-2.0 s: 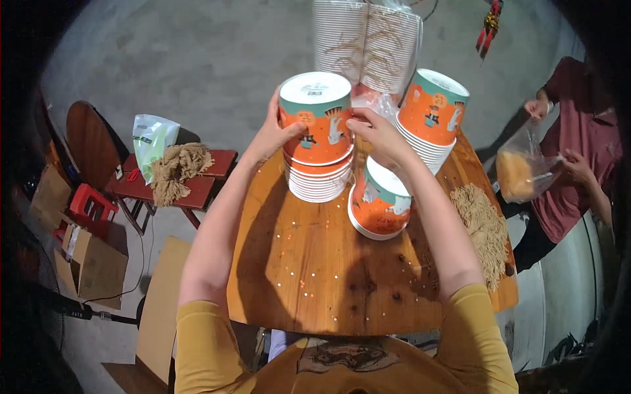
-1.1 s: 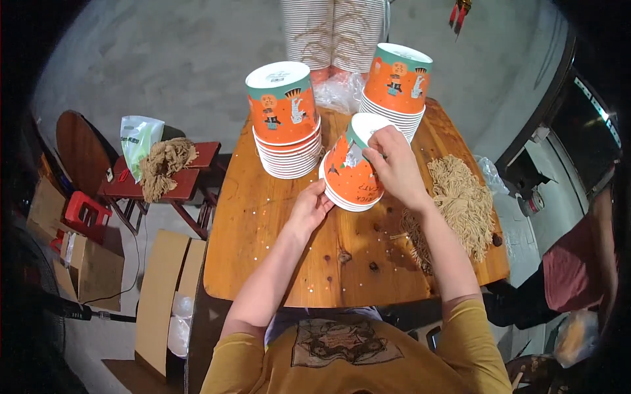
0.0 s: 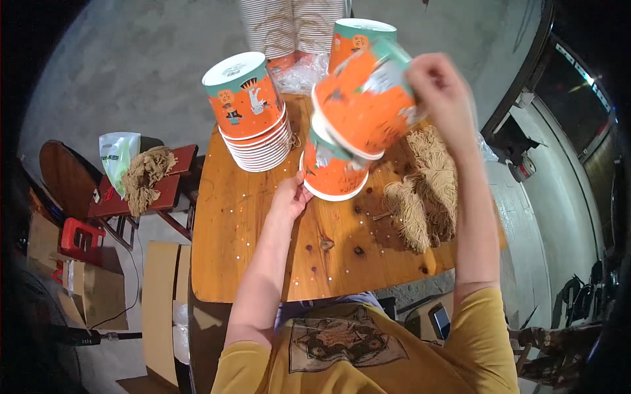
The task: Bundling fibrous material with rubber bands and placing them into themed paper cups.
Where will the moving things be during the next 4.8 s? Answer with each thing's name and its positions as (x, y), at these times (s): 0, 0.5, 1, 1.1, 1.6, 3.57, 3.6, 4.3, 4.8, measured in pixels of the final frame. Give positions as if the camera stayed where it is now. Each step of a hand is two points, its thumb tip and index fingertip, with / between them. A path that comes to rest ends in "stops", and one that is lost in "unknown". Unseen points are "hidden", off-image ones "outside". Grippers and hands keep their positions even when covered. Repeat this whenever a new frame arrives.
orange Halloween paper cup: (365, 100) (329, 221) (284, 232) (275, 223) (281, 208) (283, 205) (285, 206) (284, 208) (273, 204)
short stack of orange paper cups: (335, 163) (328, 147) stops
strand of tan twine: hidden hidden hidden hidden hidden (359, 242) (359, 242) (357, 255) (362, 227)
left hand: (299, 171)/(307, 168) (260, 184)/(271, 181) (295, 286)/(296, 271) (284, 278)/(291, 265) (286, 259)/(288, 238) (346, 253)/(337, 232) (347, 254)/(339, 227) (351, 261)/(346, 255) (298, 229)/(298, 211)
right hand: (411, 76)/(413, 77) (394, 218)/(377, 210) (341, 242)/(335, 234) (368, 237)/(366, 231) (417, 189)/(415, 182) (361, 250)/(360, 249) (363, 248)/(360, 248) (357, 252)/(359, 261) (359, 230)/(363, 229)

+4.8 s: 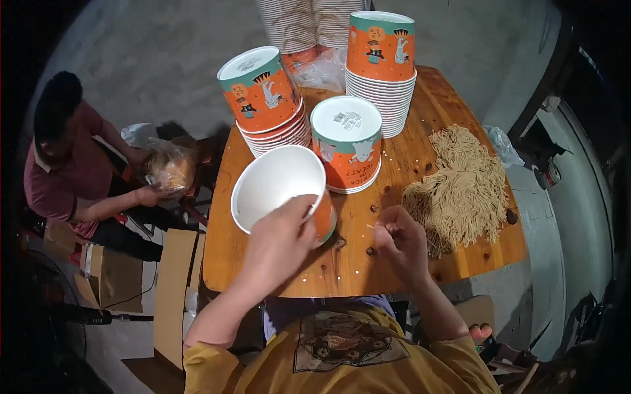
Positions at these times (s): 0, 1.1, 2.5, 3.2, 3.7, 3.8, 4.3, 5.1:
orange Halloween paper cup: (284, 197) (299, 214) (300, 224) (277, 200) (281, 196) (286, 192) (297, 188) (314, 194)
strand of tan twine: (377, 227) (343, 199) (349, 198) (312, 209) (313, 207) (318, 206) (339, 211) (352, 210)
left hand: (310, 223)/(311, 205) (269, 227)/(276, 205) (263, 225)/(272, 213) (284, 223)/(290, 202) (293, 219)/(303, 194) (298, 219)/(308, 195) (329, 210)/(326, 210) (349, 221)/(344, 219)
right hand: (373, 229)/(377, 229) (352, 205)/(355, 200) (334, 203)/(337, 195) (314, 219)/(319, 213) (317, 216)/(322, 210) (320, 214)/(327, 209) (341, 221)/(346, 216) (352, 213)/(348, 213)

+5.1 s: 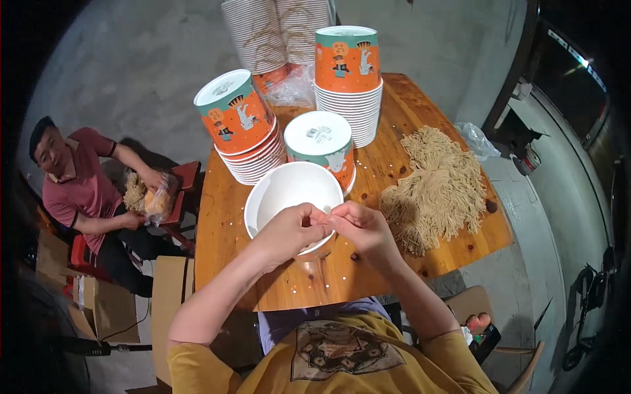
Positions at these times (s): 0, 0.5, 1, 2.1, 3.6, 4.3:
orange Halloween paper cup: (293, 207) (309, 227) (318, 224) (304, 221) (312, 217) (314, 219)
strand of tan twine: (330, 219) (361, 233) (366, 216) (359, 218) (360, 231) (350, 234)
left hand: (329, 229)/(325, 229) (351, 227)/(348, 225) (362, 231)/(366, 226) (349, 226)/(353, 226) (355, 226)/(357, 222) (351, 226)/(356, 219)
right hand: (330, 222)/(327, 222) (374, 233)/(377, 230) (366, 226)/(369, 218) (378, 220)/(370, 199) (362, 241)/(366, 233) (366, 242)/(360, 231)

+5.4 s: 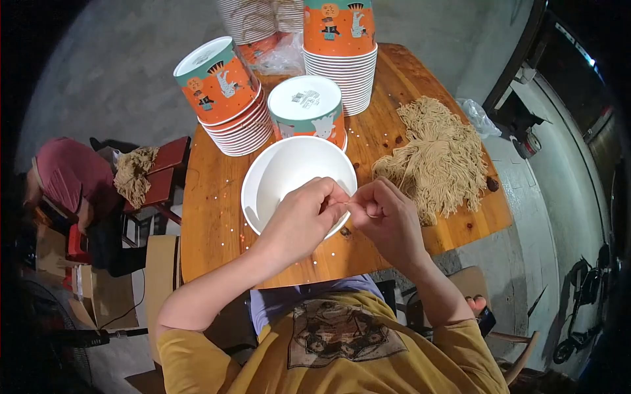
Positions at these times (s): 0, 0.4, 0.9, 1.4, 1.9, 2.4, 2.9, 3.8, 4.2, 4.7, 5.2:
orange Halloween paper cup: (299, 189) (300, 189) (301, 189) (304, 189) (305, 190) (306, 196) stops
strand of tan twine: (348, 203) (350, 203) (349, 206) (352, 207) (352, 204) (370, 212) (357, 205) (362, 207) (365, 208) (367, 212) (366, 214)
left hand: (340, 209)/(340, 203) (340, 205)/(342, 200) (341, 208)/(339, 201) (343, 208)/(341, 202) (346, 203)/(346, 185) (351, 206)/(352, 184) (351, 202)/(352, 184) (349, 206)/(350, 185) (351, 208)/(353, 184) (354, 208)/(354, 187) (352, 213)/(354, 195)
right hand: (353, 209)/(363, 202) (358, 209)/(367, 205) (358, 210)/(367, 208) (356, 213)/(363, 211) (360, 208)/(366, 202) (366, 207)/(369, 196) (365, 207)/(367, 208) (372, 206)/(371, 203) (369, 205)/(373, 199) (362, 225)/(370, 200) (370, 226)/(375, 212)

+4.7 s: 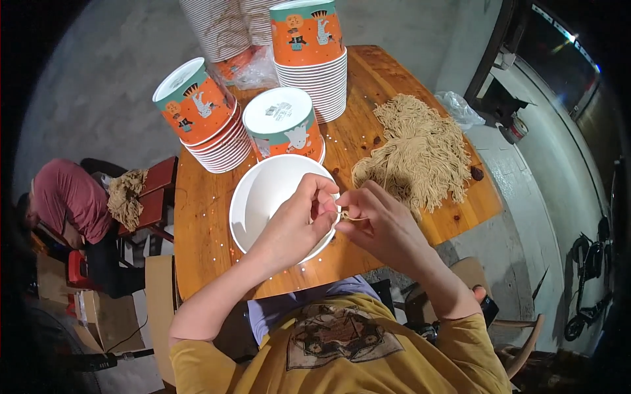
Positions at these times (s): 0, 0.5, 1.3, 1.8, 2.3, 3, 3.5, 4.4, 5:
orange Halloween paper cup: (284, 209) (287, 209) (286, 210) (287, 209) (288, 210) (288, 209) (290, 209) (281, 195) (281, 195)
strand of tan twine: (346, 216) (346, 218) (348, 218) (348, 219) (349, 222) (349, 220) (350, 221) (327, 225) (332, 227)
left hand: (333, 213)/(331, 192) (331, 218)/(332, 200) (329, 218)/(330, 201) (330, 221)/(334, 203) (334, 216)/(333, 204) (330, 213)/(327, 202) (332, 212)/(332, 203) (293, 249)/(295, 236) (319, 241)/(323, 219)
right hand: (342, 229)/(347, 204) (351, 229)/(355, 214) (349, 222)/(355, 213) (351, 226)/(358, 219) (351, 230)/(357, 223) (358, 232)/(365, 225) (362, 235)/(368, 228) (350, 222)/(352, 211) (350, 232)/(354, 221)

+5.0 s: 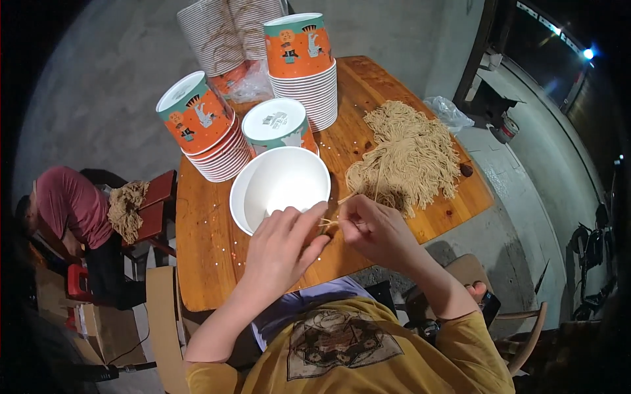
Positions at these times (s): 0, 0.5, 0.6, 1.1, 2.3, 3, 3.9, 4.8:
orange Halloween paper cup: (280, 195) (282, 195) (283, 196) (282, 196) (286, 197) (287, 195) (286, 192) (298, 197)
strand of tan twine: (328, 224) (335, 221) (336, 222) (335, 225) (296, 211) (306, 218) (294, 199) (283, 212)
left hand: (317, 238)/(320, 215) (323, 230)/(324, 220) (323, 230)/(324, 220) (321, 232)/(320, 225) (295, 225)/(292, 224) (303, 231)/(297, 227) (299, 243)/(296, 231) (270, 255)/(275, 236)
right hand: (346, 227)/(349, 216) (346, 224)/(347, 217) (349, 222)/(349, 217) (343, 226)/(345, 225) (303, 207)/(293, 199) (318, 215)/(309, 204) (297, 179)/(298, 176) (300, 195)/(299, 192)

